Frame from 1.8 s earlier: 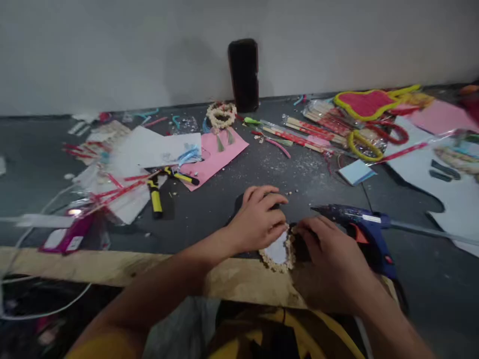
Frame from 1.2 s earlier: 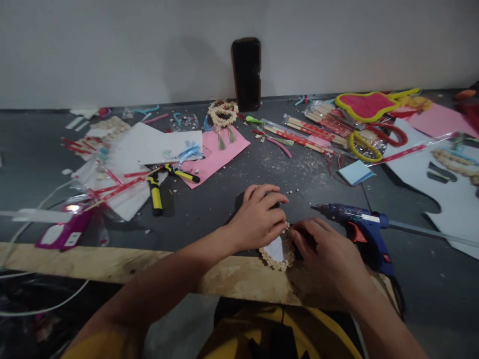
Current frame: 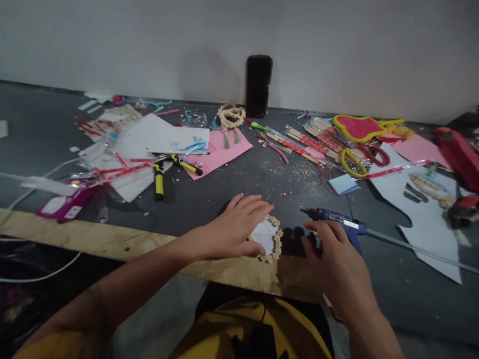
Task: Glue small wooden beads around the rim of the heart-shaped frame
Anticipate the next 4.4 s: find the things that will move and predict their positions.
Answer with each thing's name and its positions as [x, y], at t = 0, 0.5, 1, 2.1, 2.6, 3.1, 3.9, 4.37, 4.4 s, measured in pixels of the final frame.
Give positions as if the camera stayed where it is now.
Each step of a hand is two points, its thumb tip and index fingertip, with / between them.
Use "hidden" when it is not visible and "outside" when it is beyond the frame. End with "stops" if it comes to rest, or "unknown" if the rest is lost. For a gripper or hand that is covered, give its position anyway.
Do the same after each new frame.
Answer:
left hand: [267, 250]/[276, 209] [274, 264]/[274, 207] [273, 263]/[274, 208] [269, 217]/[274, 218] [267, 219]/[271, 208] [267, 219]/[266, 217] [276, 223]/[273, 206] [278, 224]/[273, 202] [278, 225]/[274, 201]
right hand: [306, 234]/[305, 229] [280, 224]/[280, 224] [279, 223]/[279, 225] [284, 222]/[278, 220] [283, 226]/[276, 221] [284, 228]/[278, 224] [283, 225]/[279, 221] [283, 222]/[282, 207] [284, 222]/[282, 207]

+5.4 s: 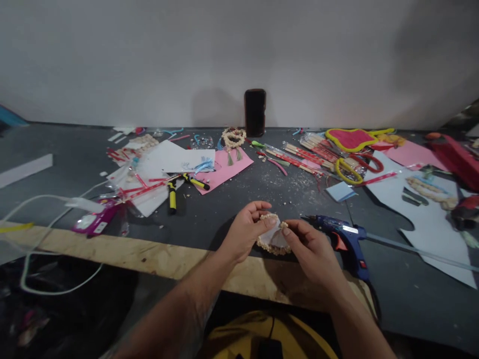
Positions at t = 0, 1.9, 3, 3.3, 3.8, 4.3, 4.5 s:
heart-shaped frame with beaded rim: [274, 235] [265, 234] stops
small wooden bead: hidden hidden [327, 249] [327, 249] [296, 232] [270, 218] [264, 214]
left hand: [280, 219]/[270, 207] [174, 239]/[176, 239] [181, 249]/[187, 237] [219, 230]/[220, 230] [237, 215]/[239, 213] [256, 216]/[264, 208] [255, 220]/[262, 210]

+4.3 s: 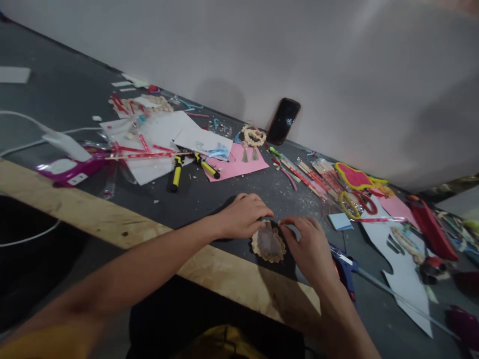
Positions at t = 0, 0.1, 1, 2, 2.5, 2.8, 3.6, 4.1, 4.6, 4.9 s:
heart-shaped frame with beaded rim: [268, 241] [268, 242] [268, 243] [268, 244] [268, 244] [267, 245] [267, 245] [267, 247] [264, 252] [260, 259]
small wooden bead: [279, 229] [273, 224] hidden [274, 222] [274, 223] [275, 225] [274, 223] [279, 224] [283, 225] [279, 245]
left hand: [266, 223]/[275, 218] [263, 226]/[272, 219] [264, 229]/[273, 224] [264, 229]/[269, 226] [264, 229]/[268, 226] [264, 228]/[269, 227] [264, 229]/[270, 226] [264, 230]/[271, 227] [265, 233]/[272, 232] [268, 245]/[277, 237]
right hand: [285, 226]/[282, 225] [281, 226]/[278, 226] [282, 230]/[278, 223] [280, 221]/[279, 219] [284, 234]/[275, 228] [282, 232]/[275, 230] [284, 226]/[276, 223] [281, 225]/[275, 226] [288, 227]/[283, 226] [286, 245]/[282, 246]

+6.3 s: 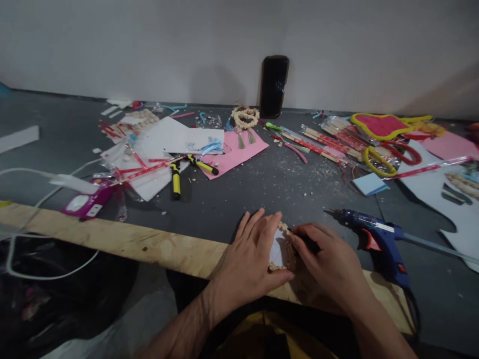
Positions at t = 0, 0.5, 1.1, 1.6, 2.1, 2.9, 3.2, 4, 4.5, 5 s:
blue hot glue gun: [374, 233] [374, 233] [374, 233] [374, 233] [374, 233] [374, 233] [374, 233] [374, 233] [376, 231] [411, 238]
left hand: [290, 274]/[280, 216] [291, 278]/[284, 233] [289, 278]/[293, 247] [290, 277]/[293, 247] [290, 275]/[293, 248] [291, 280]/[294, 247] [261, 239]/[277, 229] [283, 230]/[290, 235] [275, 227]/[288, 234] [279, 226]/[288, 231]
right hand: [293, 235]/[292, 235] [302, 230]/[297, 231] [300, 232]/[290, 232] [300, 231]/[290, 231] [298, 230]/[290, 232] [299, 231]/[291, 232] [298, 231]/[290, 233] [300, 231]/[293, 230] [367, 247]/[384, 256] [398, 252]/[393, 247]

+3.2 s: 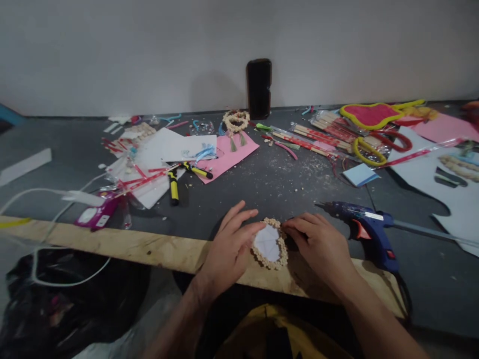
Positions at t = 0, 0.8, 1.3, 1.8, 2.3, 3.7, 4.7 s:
blue hot glue gun: [367, 222] [367, 222] [367, 221] [396, 224] [340, 235] stops
left hand: [252, 236]/[267, 225] [274, 226]/[281, 230] [267, 224]/[279, 229] [270, 222]/[279, 226] stops
right hand: [290, 226]/[283, 228] [291, 226]/[285, 225] [358, 236]/[376, 244] [382, 238]/[381, 234] [336, 254]/[329, 237] [336, 254]/[332, 242] [335, 255]/[332, 243]

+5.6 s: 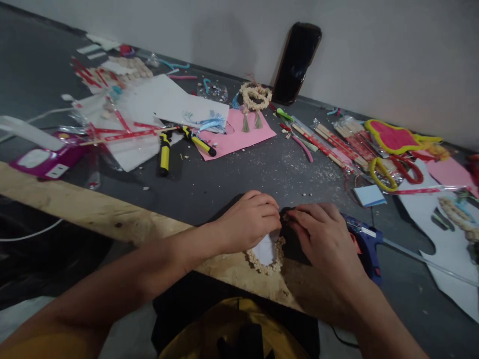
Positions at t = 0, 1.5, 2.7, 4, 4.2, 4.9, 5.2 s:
small wooden bead: [286, 216] [282, 233] hidden [280, 231] [280, 231] [280, 231] hidden
left hand: [277, 225]/[279, 230] [277, 226]/[277, 229] [277, 226]/[277, 229] [273, 226]/[283, 227] [273, 228]/[282, 228] [278, 229]/[287, 220] [284, 256]/[288, 224]
right hand: [294, 219]/[286, 213] [287, 231]/[285, 231] [285, 233]/[287, 238] [290, 253]/[279, 241] [287, 253]/[275, 239] [312, 250]/[307, 236] [323, 278]/[316, 264]

